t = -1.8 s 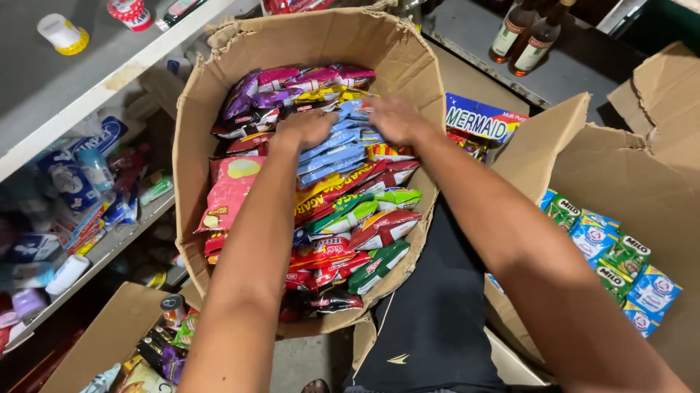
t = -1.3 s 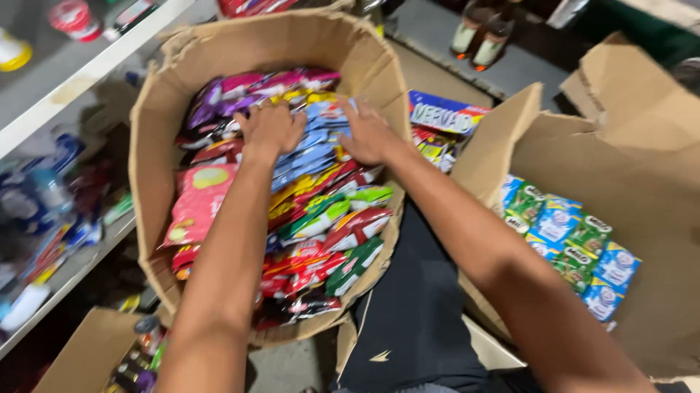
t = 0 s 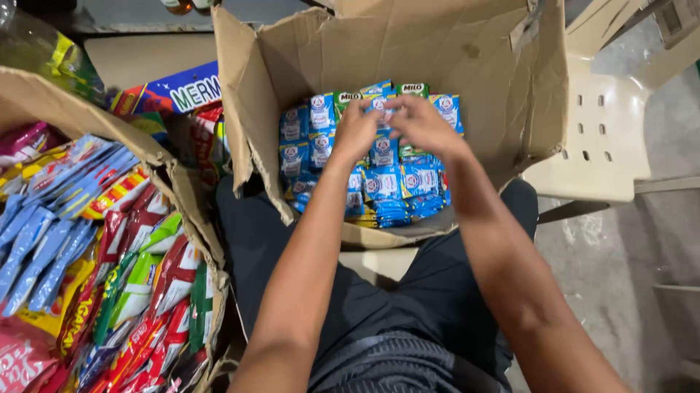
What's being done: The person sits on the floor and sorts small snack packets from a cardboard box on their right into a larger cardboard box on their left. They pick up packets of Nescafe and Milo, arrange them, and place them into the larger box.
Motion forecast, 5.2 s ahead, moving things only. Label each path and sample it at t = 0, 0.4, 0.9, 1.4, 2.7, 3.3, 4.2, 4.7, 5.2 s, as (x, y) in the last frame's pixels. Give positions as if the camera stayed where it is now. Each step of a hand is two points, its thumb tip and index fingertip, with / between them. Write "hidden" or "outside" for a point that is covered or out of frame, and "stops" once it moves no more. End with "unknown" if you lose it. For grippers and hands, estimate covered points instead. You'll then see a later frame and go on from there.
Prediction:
strip of blue Bear Brand milk sachets: (370, 186) (370, 186) (355, 173) (362, 162) (372, 118) (420, 99) (396, 131) (381, 125) (385, 122)
left hand: (377, 110)/(366, 100) (335, 159)/(322, 159) (336, 178)/(297, 167) (341, 167)/(323, 158) (367, 124)/(356, 92) (314, 68)/(330, 68) (361, 91)/(347, 71) (371, 85)/(365, 51) (381, 100)/(374, 76)
right hand: (387, 119)/(384, 109) (370, 168)/(364, 166) (350, 192)/(360, 183) (374, 165)/(371, 157) (412, 126)/(434, 80) (478, 96)/(456, 56) (437, 108)/(448, 59) (405, 145)/(421, 80) (385, 117)/(380, 112)

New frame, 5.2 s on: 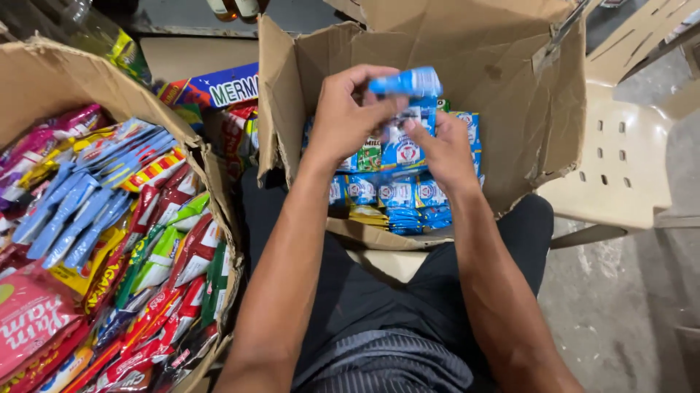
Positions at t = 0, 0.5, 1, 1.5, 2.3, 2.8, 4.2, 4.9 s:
strip of blue Bear Brand milk sachets: (407, 115) (406, 133) (428, 126) (395, 83) (443, 80) (430, 86) (411, 98) (429, 78)
left hand: (404, 103)/(398, 79) (372, 140)/(353, 72) (480, 180)/(417, 63) (424, 109)/(411, 28) (465, 108)/(450, 13) (453, 122)/(440, 47) (382, 64)/(396, 72) (424, 58)/(419, 50)
right hand: (406, 124)/(401, 118) (451, 100)/(446, 111) (437, 75)/(427, 77) (434, 115)/(409, 103) (461, 92)/(465, 17) (508, 54)/(457, 28) (388, 158)/(402, 82) (424, 102)/(430, 71)

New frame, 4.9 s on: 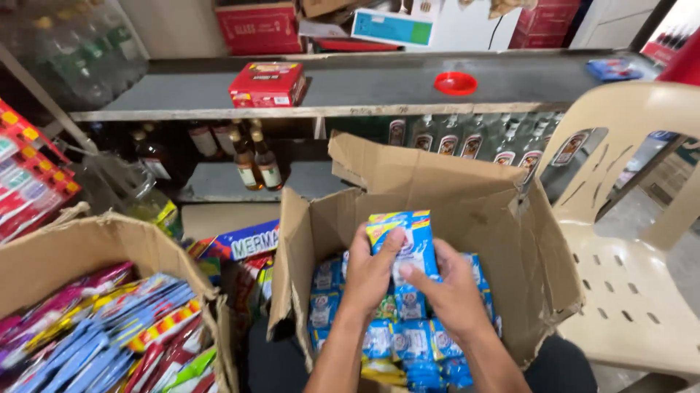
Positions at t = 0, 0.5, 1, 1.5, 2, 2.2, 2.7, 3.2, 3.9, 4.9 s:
strip of blue Bear Brand milk sachets: (404, 247) (405, 255) (413, 247) (406, 257) (405, 255) (417, 264) (405, 277) (311, 353) (271, 391) (259, 352)
left hand: (396, 234)/(393, 225) (400, 241)/(389, 234) (403, 239)/(401, 220) (396, 240)/(395, 226) (398, 236)/(396, 233) (367, 237)/(390, 233) (389, 287)/(378, 251) (303, 375)/(282, 342) (243, 390)/(250, 391) (218, 351)/(234, 356)
right hand: (402, 267)/(404, 241) (410, 249)/(410, 240) (419, 240)/(426, 242) (408, 258)/(412, 232) (409, 265)/(411, 236) (423, 254)/(408, 239) (418, 269)/(395, 245) (313, 379)/(312, 337) outside/(281, 366) (251, 381)/(260, 341)

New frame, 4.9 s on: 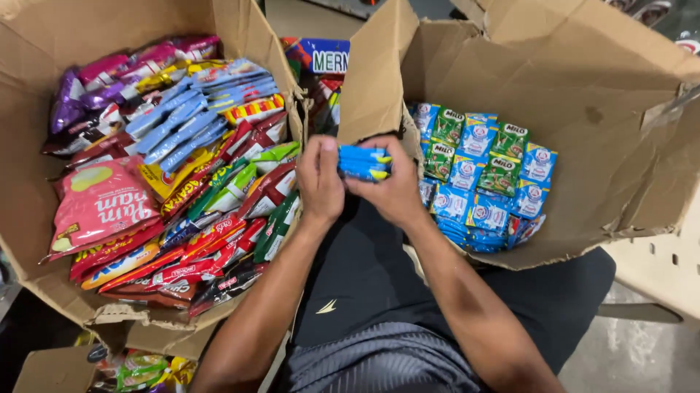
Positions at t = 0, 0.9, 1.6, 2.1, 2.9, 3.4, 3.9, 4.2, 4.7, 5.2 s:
strip of blue Bear Brand milk sachets: (362, 163) (340, 177) (222, 176) (152, 202) (79, 166) (90, 153) (133, 165) (130, 160) (138, 153) (143, 147)
left hand: (329, 145)/(337, 157) (328, 168)/(327, 163) (209, 186)/(176, 180) (147, 218)/(139, 198) (39, 157)/(72, 160) (70, 137)/(80, 150) (114, 151)/(88, 139) (124, 155)/(100, 158) (153, 184)/(145, 150) (158, 168)/(143, 140)
right hand: (347, 184)/(365, 153) (354, 182)/(366, 126) (230, 169)/(236, 132) (146, 187)/(153, 156) (115, 170)/(117, 152) (129, 175)/(87, 140) (164, 179)/(147, 169) (166, 177)/(147, 163) (173, 169)/(153, 119) (179, 169)/(163, 123)

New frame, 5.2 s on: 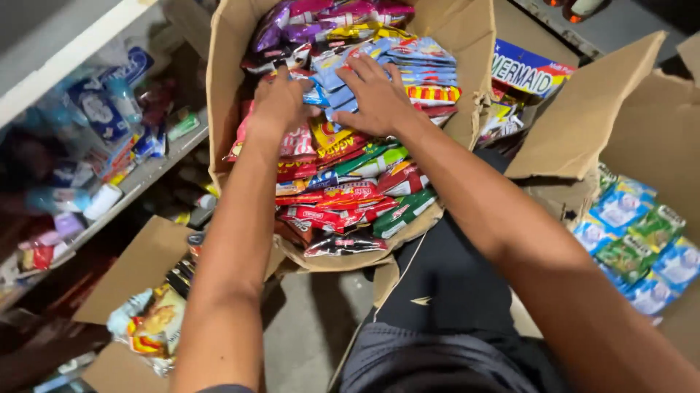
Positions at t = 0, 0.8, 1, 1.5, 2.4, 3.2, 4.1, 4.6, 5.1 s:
strip of blue Bear Brand milk sachets: (313, 92) (288, 70) (283, 91) (296, 84) (344, 57) (300, 87) (288, 106) (292, 104) (294, 81)
left hand: (317, 115)/(315, 85) (295, 94)/(284, 63) (282, 108)/(274, 84) (271, 100)/(283, 85) (326, 86)/(331, 51) (282, 115)/(295, 69) (282, 127)/(290, 94) (290, 122)/(292, 92) (294, 101)/(275, 45)
right hand: (338, 124)/(341, 75) (337, 125)/(340, 76) (334, 125)/(337, 76) (320, 116)/(314, 45) (348, 60)/(341, 29) (310, 87)/(318, 61) (314, 114)/(305, 107) (315, 130)/(307, 94) (307, 91)/(312, 77)

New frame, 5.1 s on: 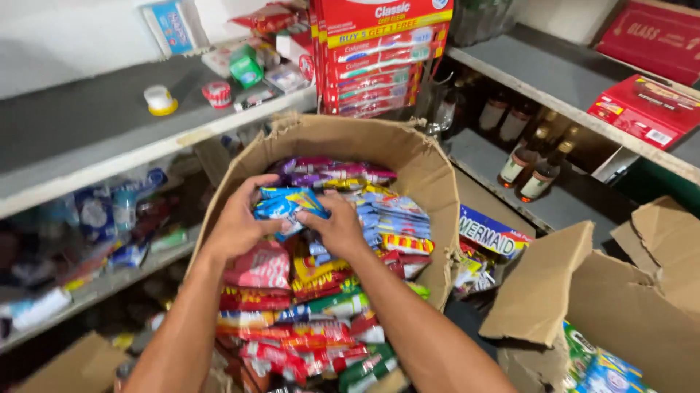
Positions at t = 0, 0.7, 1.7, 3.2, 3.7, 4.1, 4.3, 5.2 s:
strip of blue Bear Brand milk sachets: (290, 207) (290, 205) (293, 221) (300, 228) (305, 228) (302, 233) (306, 231) (457, 302)
left hand: (287, 223)/(281, 180) (290, 223)/(277, 188) (279, 240)/(287, 218) (291, 249)/(297, 208) (299, 248)/(297, 219) (296, 251)/(299, 217) (300, 256)/(302, 209) outside
right hand: (299, 216)/(305, 206) (300, 219)/(299, 196) (302, 254)/(303, 211) (306, 248)/(310, 212) (306, 247)/(320, 209) (305, 252)/(319, 210) (311, 254)/(317, 211) outside

